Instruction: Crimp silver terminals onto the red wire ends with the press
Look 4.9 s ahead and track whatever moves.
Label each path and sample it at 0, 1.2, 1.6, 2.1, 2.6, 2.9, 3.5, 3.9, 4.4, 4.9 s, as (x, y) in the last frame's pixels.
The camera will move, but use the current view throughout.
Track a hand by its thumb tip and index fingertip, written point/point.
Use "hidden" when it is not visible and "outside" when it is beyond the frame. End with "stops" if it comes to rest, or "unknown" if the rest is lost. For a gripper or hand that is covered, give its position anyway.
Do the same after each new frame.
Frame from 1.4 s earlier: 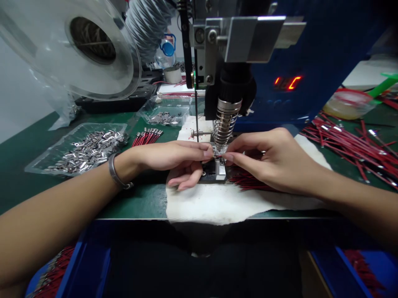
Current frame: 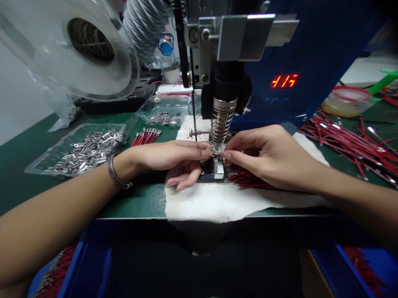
left hand: (216, 154)/(190, 180) (216, 154)/(202, 172) (215, 155)/(201, 171) (216, 154)/(202, 172) (217, 153)/(205, 173) (217, 152)/(203, 173) (214, 153)/(199, 174) (214, 153)/(198, 175) (215, 153)/(202, 172) (215, 153)/(197, 175)

